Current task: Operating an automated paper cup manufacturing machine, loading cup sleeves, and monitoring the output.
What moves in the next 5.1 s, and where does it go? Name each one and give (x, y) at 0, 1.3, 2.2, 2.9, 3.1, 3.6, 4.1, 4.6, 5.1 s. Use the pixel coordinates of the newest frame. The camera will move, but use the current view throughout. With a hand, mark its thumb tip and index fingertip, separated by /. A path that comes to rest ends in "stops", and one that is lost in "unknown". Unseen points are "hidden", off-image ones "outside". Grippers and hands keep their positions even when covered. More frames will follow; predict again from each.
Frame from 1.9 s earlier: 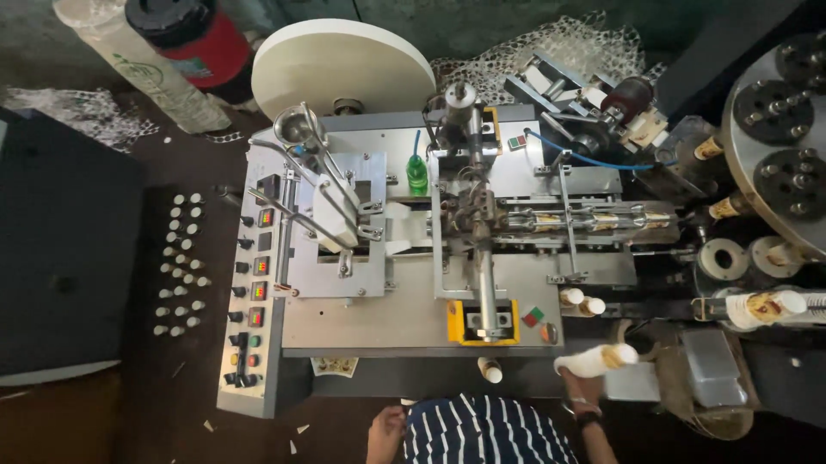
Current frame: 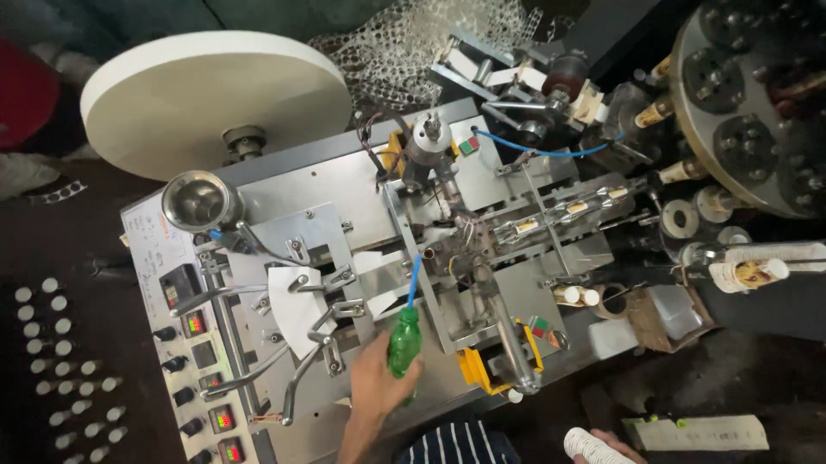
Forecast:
green plastic bottle with blue nozzle: (404, 345) (393, 344) (365, 206) (422, 277) stops
long stack of paper cups: (596, 450) outside outside outside outside (612, 457) (617, 463) outside (529, 449)
left hand: (417, 354)/(399, 330) (403, 350)/(389, 331) (377, 207)/(353, 189) outside/(546, 429) outside/(577, 457) outside/(584, 434) outside/(578, 449) outside/(530, 410) (489, 441)/(536, 396)
right hand: (581, 455)/(596, 435) (565, 452)/(595, 440) (559, 461)/(577, 434) outside/(721, 425) outside/(670, 402) (648, 450)/(630, 385) (650, 456)/(641, 390) (706, 433)/(729, 389) (577, 432)/(592, 394)

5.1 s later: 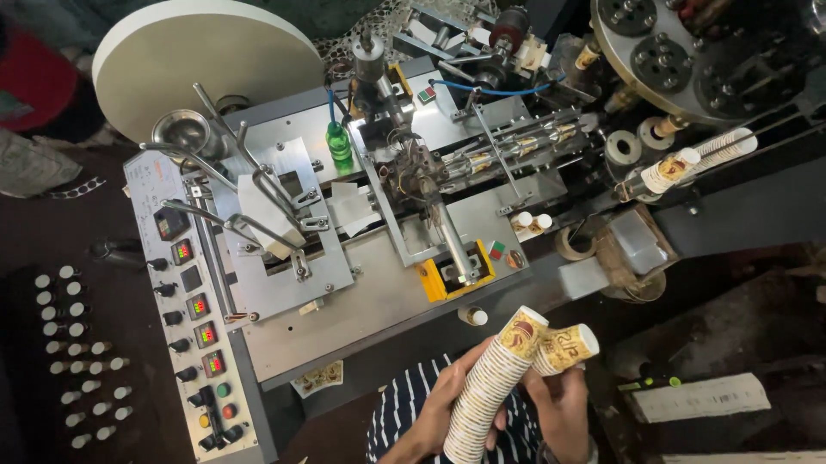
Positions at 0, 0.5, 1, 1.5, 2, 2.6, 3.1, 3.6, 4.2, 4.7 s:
long stack of paper cups: (490, 384) (531, 379) (542, 389) (588, 377) (635, 391) (600, 362) (575, 369) (612, 382) (629, 375) (634, 384)
left hand: (453, 364)/(497, 336) (482, 403)/(508, 391) (484, 410)/(484, 399) (485, 400)/(499, 399) (457, 379)/(491, 384) (468, 373)/(504, 389) (498, 403)/(501, 373) (496, 400)/(499, 375) (480, 404)/(501, 379) (485, 432)/(511, 394)
right hand: (534, 373)/(549, 341) (560, 367)/(544, 324) (518, 421)/(529, 365) (549, 396)/(577, 345) (583, 389)/(619, 354) (544, 383)/(570, 338) (531, 396)/(562, 348) (545, 392)/(592, 344) (550, 382)/(597, 342) (546, 389)/(598, 348)

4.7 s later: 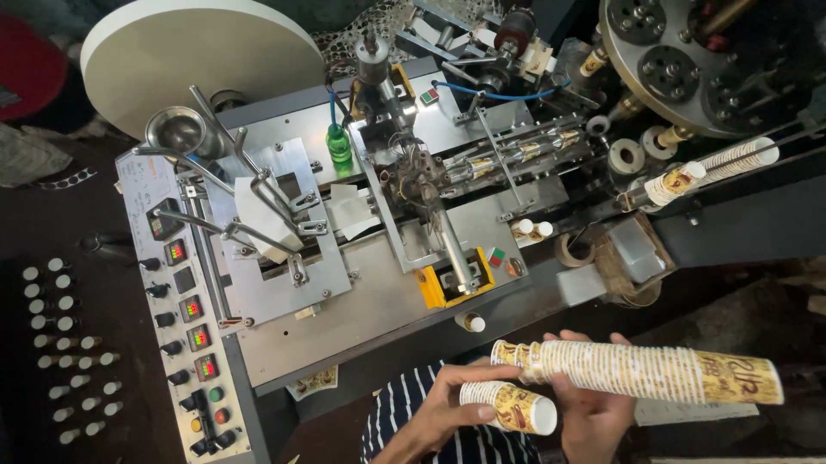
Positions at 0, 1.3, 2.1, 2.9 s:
long stack of paper cups: (645, 371) (525, 376) (522, 377) (485, 382)
left hand: (489, 412)/(517, 376) (500, 432)/(515, 370) (507, 424)/(500, 352) (485, 414)/(491, 348)
right hand: (554, 373)/(609, 334) (520, 388)/(555, 334) (550, 379)/(545, 331) (613, 356)/(628, 319)

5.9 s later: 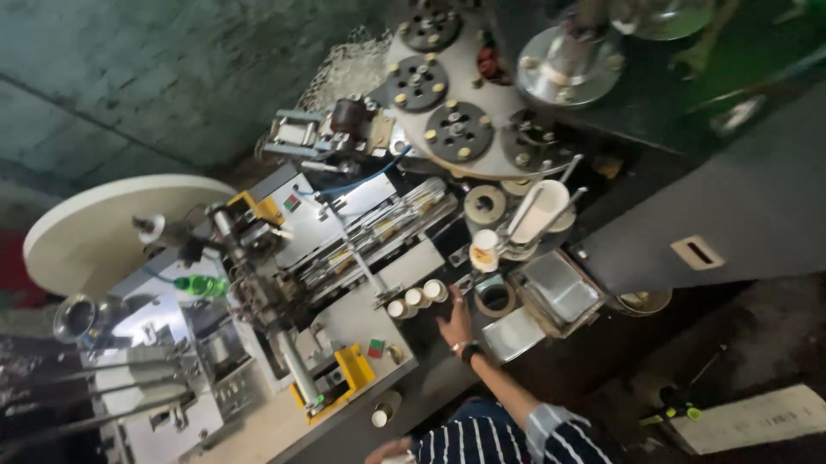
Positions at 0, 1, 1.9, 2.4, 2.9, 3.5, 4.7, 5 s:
long stack of paper cups: (538, 211) (538, 211) (538, 211) (538, 211) (538, 211) (538, 211) (662, 101) (387, 460)
short stack of printed paper cups: (484, 250) (516, 286) (552, 426) outside (661, 456) hidden hidden hidden
right hand: (438, 314)/(454, 284) (519, 315)/(538, 283) (553, 453)/(535, 402) outside (666, 458)/(651, 449) (717, 381)/(705, 383) (528, 303)/(547, 256) outside

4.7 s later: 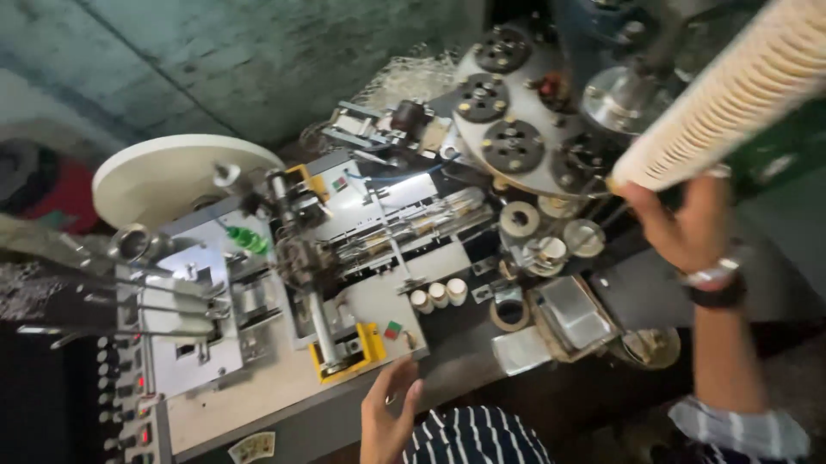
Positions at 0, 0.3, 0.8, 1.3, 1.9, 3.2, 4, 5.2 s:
long stack of paper cups: (729, 93) (428, 365) (488, 351) (492, 339) (509, 327) (471, 333) (494, 352) (465, 356)
few nested printed paper cups: hidden hidden hidden hidden hidden (430, 339) (437, 336) (462, 406)
left hand: (417, 385)/(404, 362) (383, 380)/(357, 306) (419, 397)/(412, 362) (435, 396)/(422, 352) (434, 390)/(417, 354) (403, 370)/(436, 355) (400, 351)/(434, 336) (431, 381)/(455, 388)
right hand: (616, 192)/(634, 164) (477, 392)/(476, 348) (514, 338)/(526, 299) (468, 362)/(480, 318) (459, 364)/(485, 308) (452, 371)/(463, 306) (426, 400)/(436, 360) (452, 383)/(458, 348)

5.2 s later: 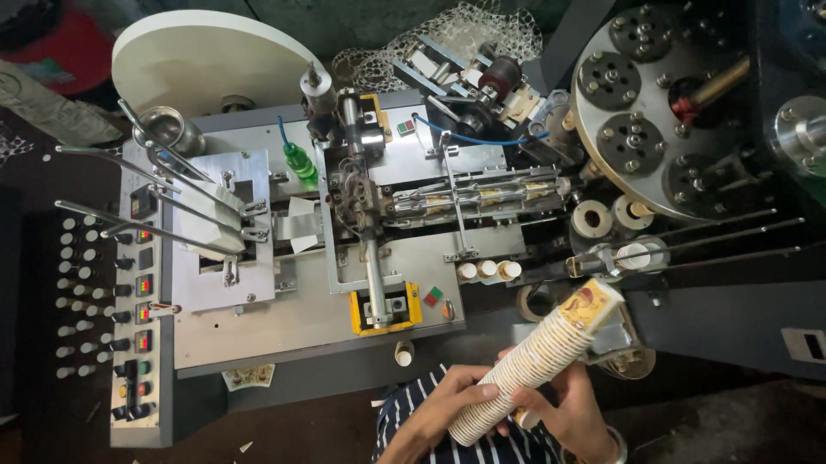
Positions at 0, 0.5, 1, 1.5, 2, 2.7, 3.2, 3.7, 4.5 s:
long stack of paper cups: (536, 362) (535, 363) (631, 350) (587, 364) (530, 389) (519, 334) (476, 297) (512, 291) (512, 291)
few nested printed paper cups: (527, 416) (521, 417) (518, 408) (500, 366) (495, 353) (407, 363) (414, 372) (501, 363) (676, 259)
left hand: (495, 386)/(515, 392) (489, 382)/(509, 392) (489, 384)/(509, 388) (448, 359)/(488, 369) (451, 345)/(493, 362) (397, 358)/(394, 352) (392, 361)/(407, 367) (483, 372)/(495, 372) (448, 368)/(457, 360)
right hand: (516, 389)/(520, 349) (518, 387)/(527, 343) (559, 368)/(588, 323) (516, 379)/(536, 343) (495, 424)/(504, 378) (478, 338)/(491, 318) (470, 306)/(481, 289) (494, 381)/(497, 352) (654, 258)/(675, 244)

